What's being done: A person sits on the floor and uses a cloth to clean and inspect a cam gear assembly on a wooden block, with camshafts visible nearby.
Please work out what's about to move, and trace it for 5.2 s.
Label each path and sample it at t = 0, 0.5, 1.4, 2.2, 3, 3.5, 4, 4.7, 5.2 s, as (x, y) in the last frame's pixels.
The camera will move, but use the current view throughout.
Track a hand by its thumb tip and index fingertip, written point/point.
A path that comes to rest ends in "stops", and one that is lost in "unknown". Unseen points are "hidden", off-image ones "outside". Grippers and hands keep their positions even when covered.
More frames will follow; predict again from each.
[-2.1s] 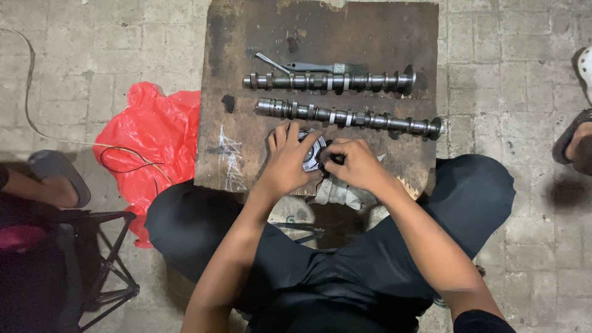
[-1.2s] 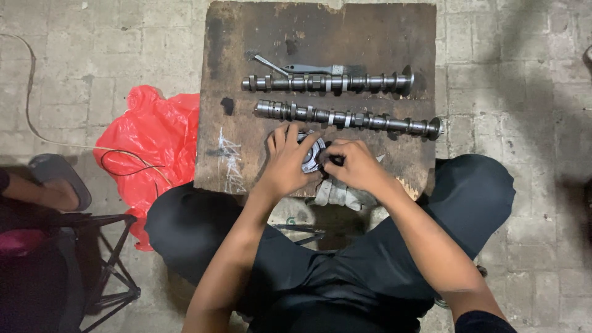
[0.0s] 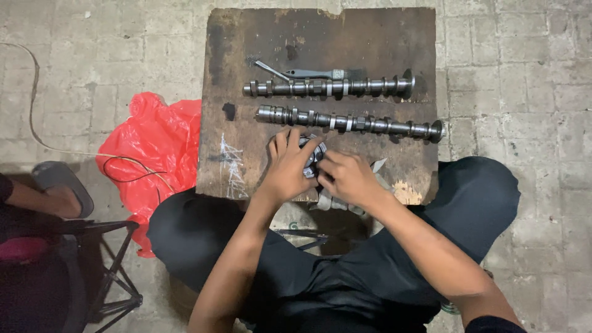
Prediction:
small dark piece of sandpaper: (317, 170) (327, 157) (330, 151) (322, 177) (327, 154) (319, 173) (320, 161) (318, 172) (327, 146)
left hand: (318, 180)/(320, 141) (319, 182)/(320, 142) (319, 183)/(322, 140) (320, 185)/(323, 140) (318, 184)/(321, 140) (317, 183)/(313, 135) (315, 182)/(307, 131) (314, 180)/(312, 129) (316, 181)/(313, 130)
right hand: (320, 173)/(325, 171) (330, 163)/(330, 163) (334, 156)/(336, 157) (329, 178)/(325, 177) (328, 162)/(327, 161) (326, 175)/(322, 171) (322, 168)/(330, 167) (319, 177)/(325, 173) (328, 156)/(329, 152)

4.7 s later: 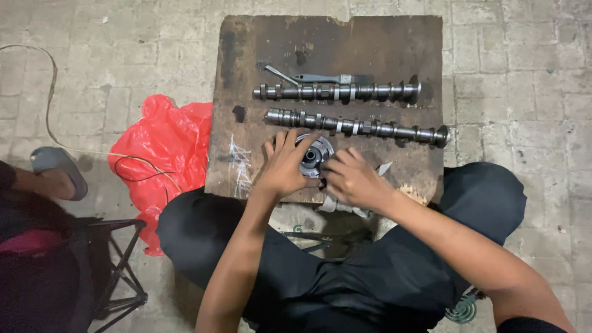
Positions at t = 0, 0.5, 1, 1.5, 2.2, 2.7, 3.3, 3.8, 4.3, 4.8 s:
small dark piece of sandpaper: (323, 177) (332, 152) (323, 172) (331, 151) (331, 153) (323, 173) (328, 159) stops
left hand: (318, 185)/(318, 135) (321, 185)/(318, 135) (318, 185)/(318, 139) (319, 185)/(318, 138) (320, 184)/(317, 139) (318, 185)/(317, 139) (316, 179)/(317, 140) (326, 177)/(321, 137) (326, 164)/(322, 160) (325, 167)/(321, 165)
right hand: (323, 181)/(329, 178) (333, 161)/(334, 157) (332, 170)/(328, 171) (332, 155)/(330, 157) (339, 159)/(332, 159) (329, 179)/(323, 175) (334, 162)/(332, 164) (336, 164)/(335, 163) (338, 163)/(334, 158) (335, 165)/(335, 168)

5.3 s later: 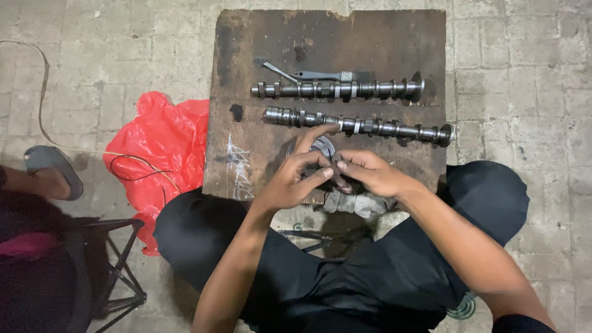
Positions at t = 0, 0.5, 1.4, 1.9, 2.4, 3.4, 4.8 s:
small dark piece of sandpaper: (335, 166) (338, 161) (331, 159) (323, 174) (329, 157) (330, 156) (339, 164)
left hand: (333, 172)/(330, 177) (335, 167)/(334, 166) (316, 156)/(315, 137) (314, 153)/(315, 137) (315, 154)/(316, 136) (317, 156)/(315, 140) (334, 173)/(337, 160)
right hand: (340, 161)/(335, 175) (344, 154)/(342, 164) (320, 190)/(327, 157) (315, 203)/(318, 169) (319, 187)/(326, 156) (316, 191)/(326, 155) (337, 175)/(339, 169)

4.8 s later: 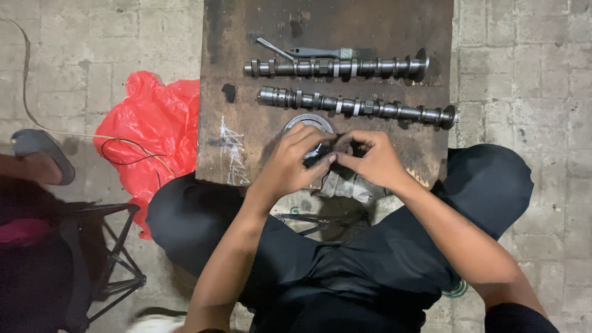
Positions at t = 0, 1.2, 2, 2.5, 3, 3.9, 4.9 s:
small dark piece of sandpaper: (338, 148) (330, 154) (329, 152) (328, 145) (336, 141) (326, 164) (329, 144)
left hand: (333, 157)/(335, 143) (322, 150)/(331, 148) (322, 150)/(328, 145) (308, 133)/(304, 123) (325, 139)/(321, 139) (314, 139)/(321, 144) (257, 288)/(250, 281)
right hand: (335, 159)/(337, 153) (337, 157)/(337, 147) (335, 158)/(335, 147) (326, 157)/(325, 152) (334, 149)/(337, 148) (334, 160)/(331, 162) (337, 153)/(327, 146)

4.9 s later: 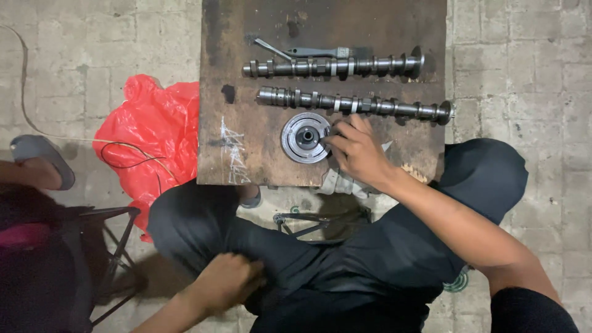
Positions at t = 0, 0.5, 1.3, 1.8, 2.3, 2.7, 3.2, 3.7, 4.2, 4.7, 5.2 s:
small dark piece of sandpaper: (327, 138) (329, 135) (323, 138) (326, 141) (322, 150) (323, 149) (325, 144) stops
left hand: (260, 283)/(252, 277) (299, 269)/(272, 287) (315, 120)/(309, 120) (315, 140)/(319, 127) (314, 136)/(319, 131) stops
right hand: (334, 147)/(324, 140) (336, 146)/(328, 138) (333, 150)/(331, 148) (331, 147)/(329, 143) (328, 153)/(329, 157) (330, 152)/(328, 155) (328, 148)/(333, 150) (335, 145)/(337, 148) (332, 150)/(331, 150) (331, 153)/(322, 150) (337, 146)/(330, 145)

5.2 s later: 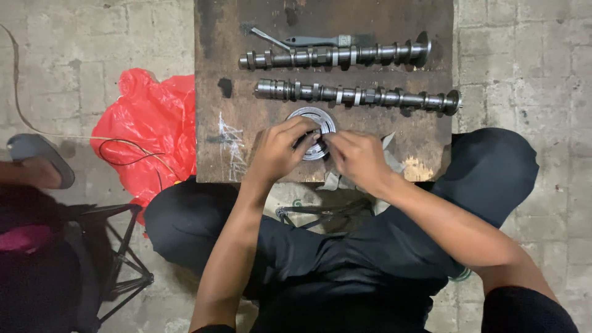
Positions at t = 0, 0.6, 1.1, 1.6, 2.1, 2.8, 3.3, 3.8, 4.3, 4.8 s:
small dark piece of sandpaper: (323, 141) (324, 145) (335, 135) (332, 138) (333, 139) (334, 138) (331, 141) (329, 145) (318, 152) (326, 148)
left hand: (314, 138)/(318, 134) (313, 137)/(316, 133) (313, 146)/(302, 117) (321, 143)/(307, 99) (327, 145)/(308, 94) (330, 147)/(318, 115) (330, 137)/(318, 117) (329, 134)/(318, 117) (326, 128)/(318, 117) (323, 121)/(320, 117)
right hand: (334, 145)/(327, 143) (331, 150)/(325, 152) (336, 143)/(333, 132) (335, 145)/(334, 141) (333, 151)/(334, 146) (333, 148)/(333, 143) (329, 154)/(334, 146) (330, 155)/(331, 149) (311, 161)/(321, 159) (324, 156)/(329, 149)

